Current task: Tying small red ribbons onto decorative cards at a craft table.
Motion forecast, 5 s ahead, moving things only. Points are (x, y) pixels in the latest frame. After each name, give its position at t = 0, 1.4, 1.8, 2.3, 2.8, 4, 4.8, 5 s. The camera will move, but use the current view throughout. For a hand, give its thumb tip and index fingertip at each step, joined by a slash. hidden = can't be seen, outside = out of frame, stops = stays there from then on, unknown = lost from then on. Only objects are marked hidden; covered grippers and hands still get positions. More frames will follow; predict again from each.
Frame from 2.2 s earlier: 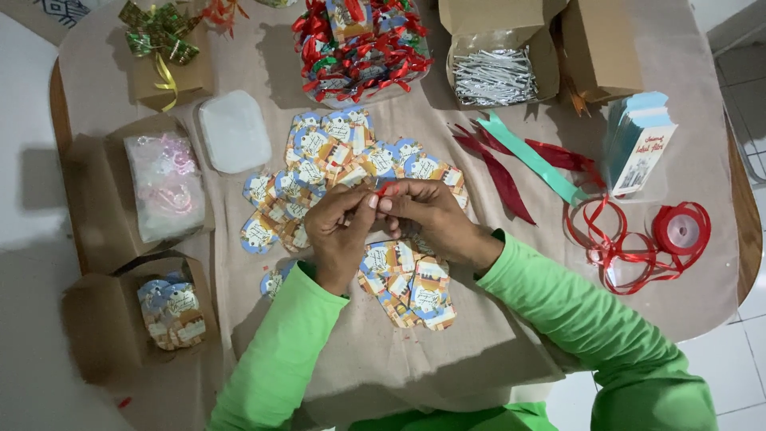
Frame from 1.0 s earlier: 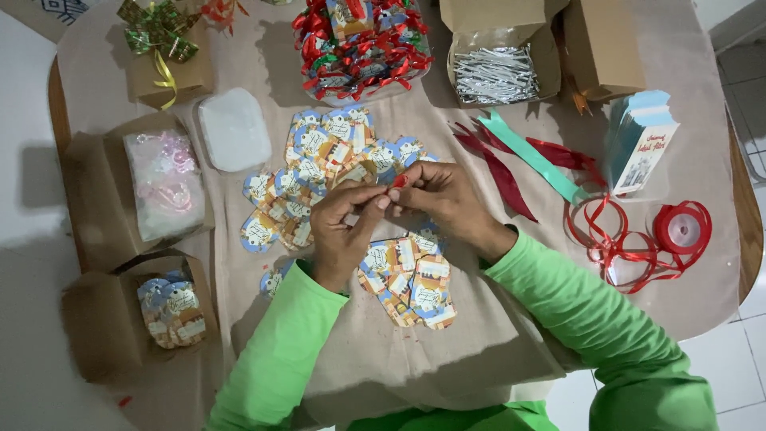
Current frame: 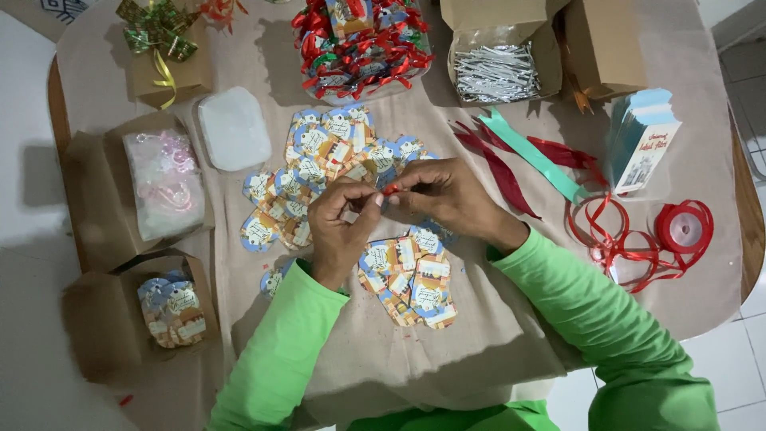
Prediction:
small red ribbon bow: (390, 189) (394, 194) (396, 203) (396, 204) (392, 201) (393, 192) (391, 227) (395, 209)
left hand: (379, 194)/(377, 194) (386, 196)/(386, 187) (388, 196)/(388, 187) (385, 200)/(382, 176) (386, 194)/(384, 181) (389, 196)/(390, 185) (394, 212)/(402, 213) (396, 213)/(401, 212)
right hand: (389, 199)/(384, 193) (398, 179)/(390, 204) (394, 192)/(390, 205) (393, 193)/(390, 195) (392, 190)/(389, 191) (586, 149)/(577, 158) (409, 205)/(400, 201) (401, 205)/(392, 200)

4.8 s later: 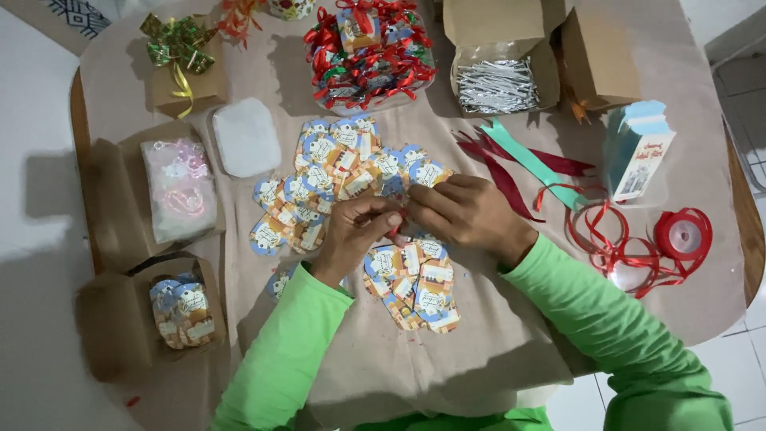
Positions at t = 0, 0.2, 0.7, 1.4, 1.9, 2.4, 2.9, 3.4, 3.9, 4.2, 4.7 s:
small red ribbon bow: (396, 230) (400, 213) (391, 202) (397, 200) (396, 191) (405, 195) (405, 193) (397, 190) (414, 195) (417, 200) (419, 199)
left hand: (399, 216)/(407, 217) (401, 217)/(406, 216) (388, 209)/(388, 209) (379, 199)/(380, 197) (389, 202)/(388, 201) (398, 204)/(402, 194) (402, 207)/(404, 191) (389, 196)/(396, 187) (401, 204)/(404, 198) (400, 208)/(402, 202) (409, 207)/(411, 198)

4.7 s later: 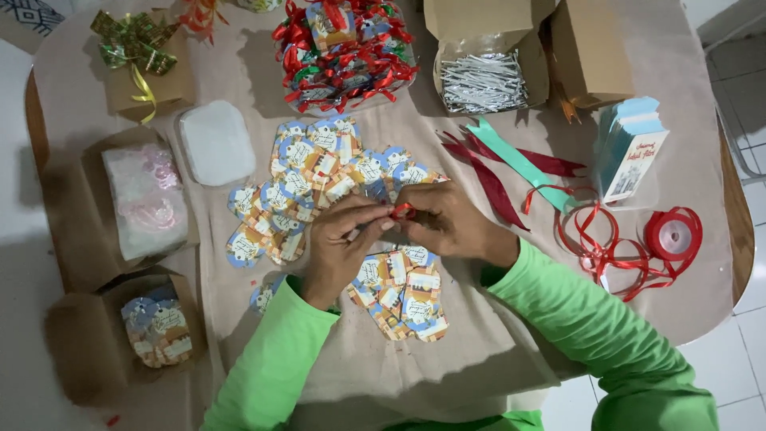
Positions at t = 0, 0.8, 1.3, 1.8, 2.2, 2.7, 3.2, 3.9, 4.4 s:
small red ribbon bow: (401, 211) (401, 213) (394, 218) (396, 221) (393, 221) (392, 223) (396, 229) (402, 225) (377, 201)
left hand: (390, 220)/(392, 210) (395, 221)/(394, 219) (389, 223)/(386, 224) (399, 227)/(388, 231) (394, 225)/(386, 226) (392, 226)/(387, 227) (394, 231)/(396, 228) (398, 231)/(401, 222) (363, 208)/(368, 203)
right hand: (399, 219)/(400, 224) (407, 224)/(416, 221) (400, 221)/(398, 216) (399, 215)/(397, 221) (398, 220)/(394, 223) (399, 229)/(397, 227) (408, 237)/(405, 227) (404, 237)/(405, 221) (423, 190)/(424, 180)

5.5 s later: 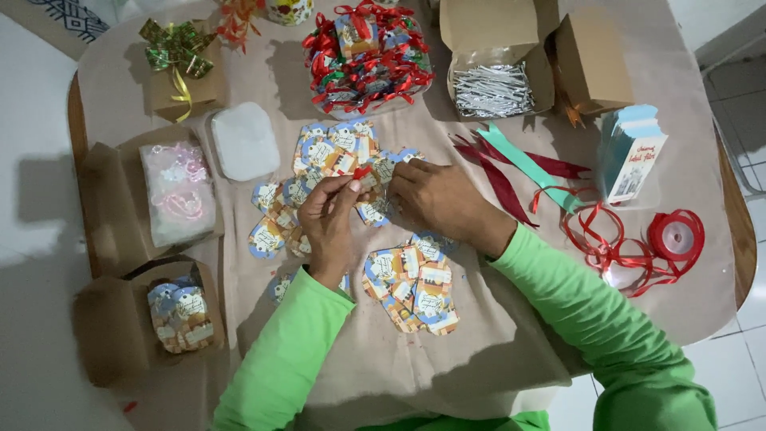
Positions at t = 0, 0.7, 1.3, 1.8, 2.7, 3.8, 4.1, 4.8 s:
small red ribbon bow: (361, 174) (362, 174) (387, 186) (388, 191) (395, 187) (385, 198) stops
left hand: (356, 185)/(357, 181) (357, 184)/(358, 183) (380, 200)/(382, 190) (384, 204)/(382, 199) (385, 202)/(382, 196) (379, 198)/(379, 196) (378, 200)/(380, 194) (383, 198)/(384, 190)

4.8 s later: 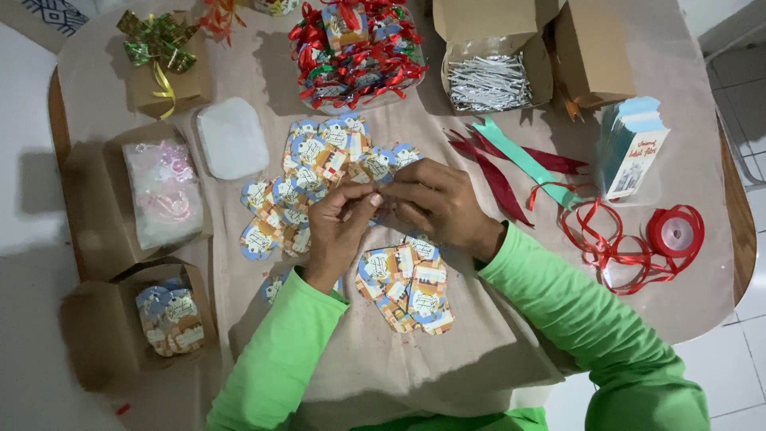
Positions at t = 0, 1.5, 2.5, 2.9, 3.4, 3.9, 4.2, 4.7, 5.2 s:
small red ribbon bow: (378, 195) (384, 206) hidden hidden (384, 193) (383, 197) (381, 197) (362, 190) (363, 189)
left hand: (375, 197)/(376, 188) (379, 204)/(382, 201) (379, 212)/(381, 211) (378, 203)/(384, 199) (365, 203)/(377, 190) (375, 199)/(376, 195) (377, 200)/(380, 203) (354, 191)/(357, 185) (354, 190)/(358, 187)
right hand: (390, 195)/(382, 191) (385, 206)/(387, 201) (393, 207)/(384, 205) (389, 209)/(396, 210) (393, 194)/(391, 191) (386, 198)/(386, 194) (386, 202)/(386, 199) (420, 177)/(415, 166) (415, 194)/(412, 156)

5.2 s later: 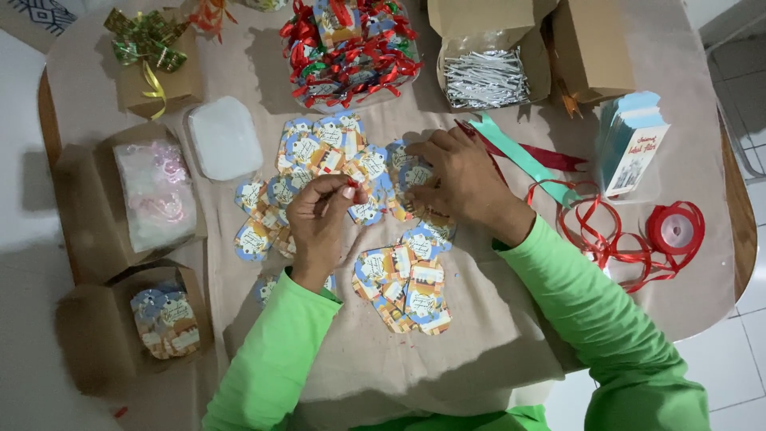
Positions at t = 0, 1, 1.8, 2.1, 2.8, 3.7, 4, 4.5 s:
small red ribbon bow: (358, 188) (368, 195) (374, 201) (376, 210) (372, 222) (384, 217) (386, 217) (382, 224)
blue and orange decorative card: (436, 215) (418, 211) (397, 222) (397, 236) (378, 258) (391, 255) (396, 253) (386, 266)
silver twist tie: hidden (387, 176) (369, 192) hidden hidden hidden hidden hidden
left hand: (349, 189)/(353, 185) (365, 196)/(365, 194) (369, 202)/(367, 201) (374, 211)/(371, 210) (372, 227)/(371, 225) (377, 220)/(370, 221) (373, 219)/(362, 215) (381, 230)/(365, 198)
right hand: (411, 192)/(408, 153) (395, 181)/(397, 178) (396, 187)/(386, 200) (390, 206)/(386, 202) (386, 225)/(377, 214) (388, 220)/(384, 210) (394, 220)/(385, 212) (390, 219)/(376, 218)

